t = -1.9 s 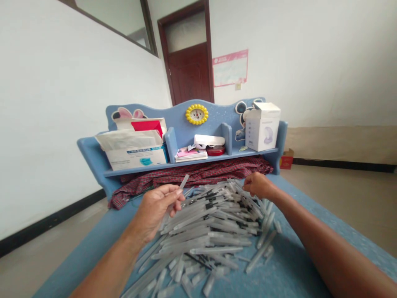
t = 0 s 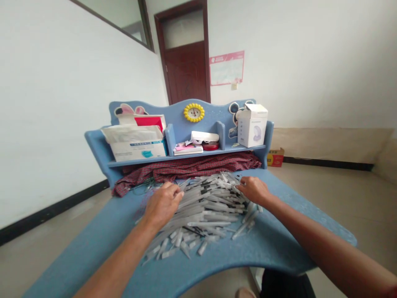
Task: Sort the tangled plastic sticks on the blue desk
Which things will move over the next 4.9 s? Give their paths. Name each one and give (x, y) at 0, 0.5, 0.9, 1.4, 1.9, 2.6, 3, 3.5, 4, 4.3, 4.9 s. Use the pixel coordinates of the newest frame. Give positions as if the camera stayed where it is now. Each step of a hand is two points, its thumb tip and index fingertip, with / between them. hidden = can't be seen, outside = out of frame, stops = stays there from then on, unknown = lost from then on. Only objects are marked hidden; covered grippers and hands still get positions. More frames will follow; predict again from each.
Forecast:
pile of translucent plastic pen parts: (202, 209) (207, 203) (200, 200) (192, 201) (191, 204) (180, 202) (181, 199) (182, 201) (186, 204) (187, 206) (197, 199)
left hand: (184, 192)/(183, 197) (197, 203)/(195, 190) (224, 266)/(236, 230) (239, 260)/(251, 237) (260, 257)/(265, 235) (237, 246)/(245, 229) (231, 242)/(240, 226) (233, 243)/(241, 227) (238, 249)/(243, 232) (235, 253)/(241, 236) (190, 196)/(194, 184)
right hand: (238, 186)/(242, 188) (241, 175)/(243, 177) (242, 182)/(243, 174) (232, 182)/(235, 175) (231, 183)/(234, 177) (220, 184)/(224, 178) (216, 182)/(221, 178) (223, 176)/(227, 173) (233, 170)/(231, 175) (238, 170)/(236, 176) (233, 188)/(242, 194)

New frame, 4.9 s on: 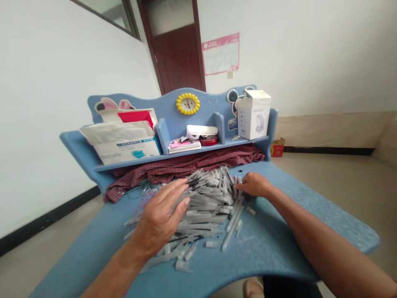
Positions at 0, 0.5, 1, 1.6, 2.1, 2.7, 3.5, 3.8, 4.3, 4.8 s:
pile of translucent plastic pen parts: (195, 210) (178, 210) stops
thin black pen refill: hidden hidden hidden hidden hidden hidden (216, 189) (216, 190) (211, 194) (232, 175)
left hand: (187, 203)/(191, 188) (186, 208)/(189, 196) (192, 220)/(201, 204) (197, 230)/(208, 220) (189, 215)/(196, 209) (184, 211)/(190, 204) (166, 204)/(171, 198) (169, 204)/(174, 201) (184, 212)/(190, 208) (191, 209)/(191, 204)
right hand: (235, 186)/(245, 192) (237, 184)/(245, 191) (217, 225)/(228, 224) (212, 230)/(226, 228) (236, 182)/(240, 184) (237, 183)/(238, 188) (230, 191)/(229, 195) (230, 191)/(228, 196) (226, 188)/(222, 190) (234, 168)/(232, 167)

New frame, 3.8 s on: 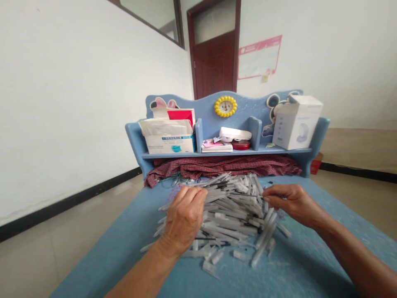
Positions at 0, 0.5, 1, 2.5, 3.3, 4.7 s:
translucent pen barrel: hidden hidden (225, 200) (228, 208) (235, 216) (238, 222)
thin black pen refill: (249, 195) (247, 197) (271, 183) (249, 191) (247, 203) (248, 214)
left hand: (206, 198)/(209, 196) (220, 209)/(224, 206) (227, 208)/(225, 203) (227, 217)/(229, 213) (232, 224)/(237, 223) (232, 231)/(234, 240)
right hand: (266, 199)/(262, 203) (265, 195)/(260, 196) (276, 175)/(272, 174) (255, 192)/(255, 193) (252, 202)/(250, 204) (253, 216)/(254, 220)

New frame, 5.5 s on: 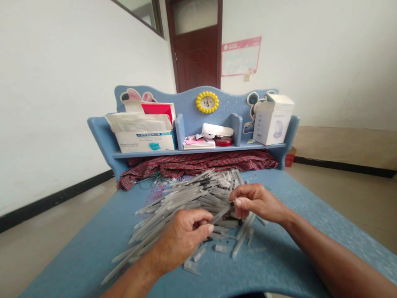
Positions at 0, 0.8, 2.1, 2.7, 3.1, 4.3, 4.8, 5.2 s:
translucent pen barrel: (217, 218) (217, 218) (215, 214) (202, 199) (199, 203) (193, 203) (194, 205) (191, 209)
small translucent pen cap: hidden hidden hidden hidden hidden (222, 227) (221, 219) (219, 215)
left hand: (213, 227)/(215, 233) (213, 228)/(216, 232) (208, 219)/(212, 220) (205, 208)/(202, 208) (205, 207)/(201, 206) (200, 203)/(197, 198) (205, 207)/(202, 204) (205, 210)/(205, 210)
right hand: (233, 204)/(233, 208) (233, 206)/(233, 210) (230, 206)/(234, 209) (256, 239)/(251, 238) (262, 240)/(252, 236) (220, 231)/(224, 236) (219, 223)/(222, 230) (221, 216)/(224, 227)

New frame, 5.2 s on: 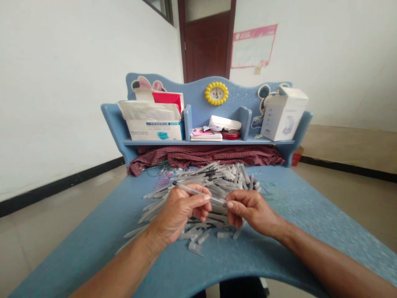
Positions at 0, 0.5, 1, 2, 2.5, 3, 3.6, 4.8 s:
translucent pen barrel: (198, 194) (201, 190) (206, 184) (215, 224) (266, 172) (271, 171) stops
small translucent pen cap: (223, 203) (223, 200) (229, 193) hidden hidden hidden hidden hidden
left hand: (211, 197)/(211, 197) (214, 196)/(213, 196) (207, 187)/(208, 186) (219, 205)/(210, 217) (221, 205)/(218, 216) (221, 204)/(217, 214) (223, 205)/(219, 215) (221, 204)/(220, 206)
right hand: (226, 203)/(228, 214) (227, 201)/(227, 211) (232, 194)/(231, 200) (217, 239)/(212, 234) (275, 171)/(272, 172) (273, 176)/(273, 171) (266, 192)/(259, 194) (221, 218)/(222, 218)

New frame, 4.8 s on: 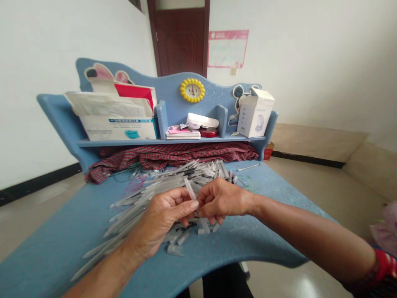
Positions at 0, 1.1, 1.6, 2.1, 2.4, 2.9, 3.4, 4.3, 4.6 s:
translucent pen barrel: (196, 204) (158, 179) (146, 177) (142, 178) (141, 178) (145, 178) (148, 178) (131, 164) (145, 167)
thin black pen refill: hidden hidden hidden (181, 174) (181, 173) (190, 182) (178, 170) hidden hidden
left hand: (199, 203)/(198, 206) (158, 178)/(156, 178) (144, 176)/(142, 177) (141, 177)/(140, 178) (140, 176)/(139, 178) (143, 177)/(140, 178) (149, 179)/(146, 178) (126, 170)/(122, 165) (139, 173)/(138, 168)
right hand: (199, 217)/(200, 217) (219, 204)/(221, 207) (199, 178)/(199, 177) (196, 174)/(193, 173) (198, 173)/(196, 173) (199, 183)/(202, 187) (190, 174)/(191, 174) (224, 178)/(222, 181) (238, 183)/(234, 186)

